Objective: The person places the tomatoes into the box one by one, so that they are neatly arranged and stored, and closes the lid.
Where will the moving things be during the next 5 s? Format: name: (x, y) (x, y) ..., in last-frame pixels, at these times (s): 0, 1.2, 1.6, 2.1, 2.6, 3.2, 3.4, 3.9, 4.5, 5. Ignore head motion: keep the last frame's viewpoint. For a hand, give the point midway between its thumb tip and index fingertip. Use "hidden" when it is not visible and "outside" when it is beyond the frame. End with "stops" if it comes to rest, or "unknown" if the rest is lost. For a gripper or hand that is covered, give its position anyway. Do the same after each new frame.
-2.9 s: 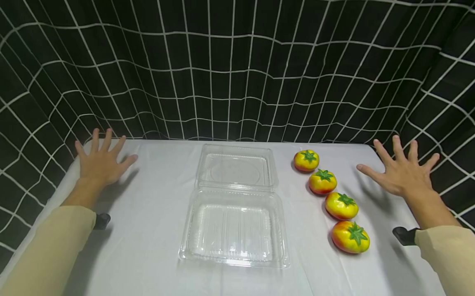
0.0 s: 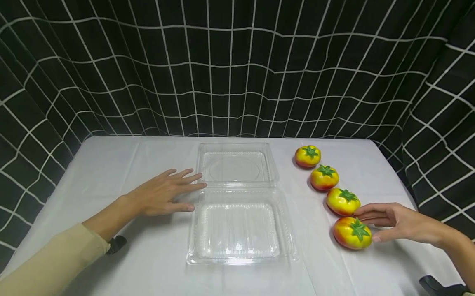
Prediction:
yellow-red tomato: (352, 233) (350, 234) (335, 210) (298, 183) (267, 183) (236, 198) (231, 202) (220, 208) stops
right hand: (360, 215) (350, 219) (337, 199) (305, 176) (277, 175) (245, 191) (240, 194) (231, 200) (229, 200) (245, 193)

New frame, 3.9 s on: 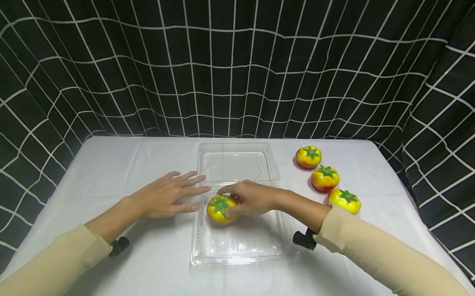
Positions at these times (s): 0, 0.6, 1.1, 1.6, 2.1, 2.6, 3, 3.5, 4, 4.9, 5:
yellow-red tomato: (344, 201) (344, 201) (344, 201) (344, 201) (344, 201) (344, 201) (345, 202) (344, 203) (347, 199) (269, 202) (260, 207)
right hand: (232, 200) (231, 200) (246, 193) (289, 172) (330, 170) (350, 181) (348, 194) (347, 196) (346, 191) (278, 195) (270, 199)

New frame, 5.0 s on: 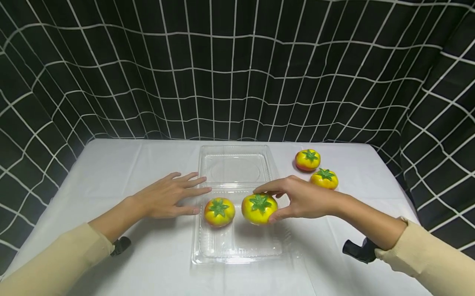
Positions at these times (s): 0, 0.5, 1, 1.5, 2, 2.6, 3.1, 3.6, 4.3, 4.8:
yellow-red tomato: (259, 208) (234, 227) (223, 239) stops
right hand: (269, 201) (245, 219) (235, 230) (235, 231) (238, 226) (288, 182) (317, 166) (328, 169) (325, 174) (325, 174)

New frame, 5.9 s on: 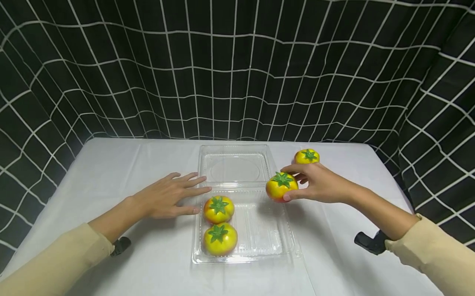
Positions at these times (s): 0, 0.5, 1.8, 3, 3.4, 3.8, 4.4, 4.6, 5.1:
yellow-red tomato: (282, 187) (264, 203) (261, 208) stops
yellow-red tomato: (307, 157) (307, 157) (307, 157) (307, 157) (307, 160) (307, 160) (305, 162) (303, 164) (298, 169)
right hand: (288, 183) (271, 197) (271, 199) (305, 146) (310, 152) (312, 156) (310, 158) (308, 160) (303, 166)

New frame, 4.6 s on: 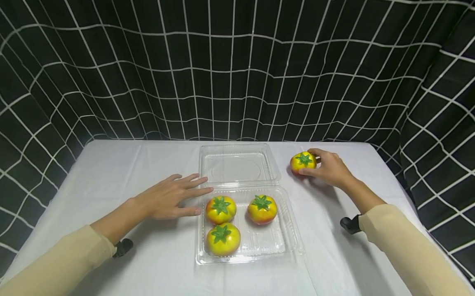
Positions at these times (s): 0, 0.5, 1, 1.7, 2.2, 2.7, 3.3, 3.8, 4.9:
yellow-red tomato: (303, 164) (299, 169) (291, 180) (277, 206) (273, 217) (270, 225) (270, 232) stops
right hand: (308, 160) (304, 166) (297, 177) (280, 200) (278, 210) (275, 219) (275, 224) (276, 227) (272, 200)

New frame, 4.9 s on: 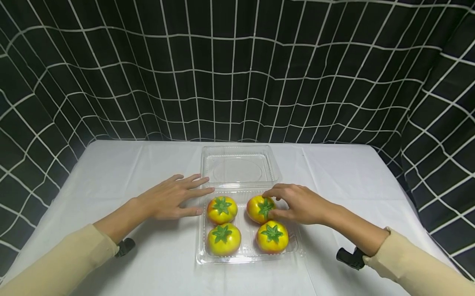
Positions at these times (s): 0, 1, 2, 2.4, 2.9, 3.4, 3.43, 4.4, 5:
clear plastic clamshell box: (243, 204) (242, 203) (243, 195) (243, 191) (244, 190) (245, 196) (245, 196) (245, 214) (246, 218)
right hand: (273, 201) (286, 165) (288, 159) (289, 161) (293, 167) (296, 176) (296, 176) (298, 188) (301, 196)

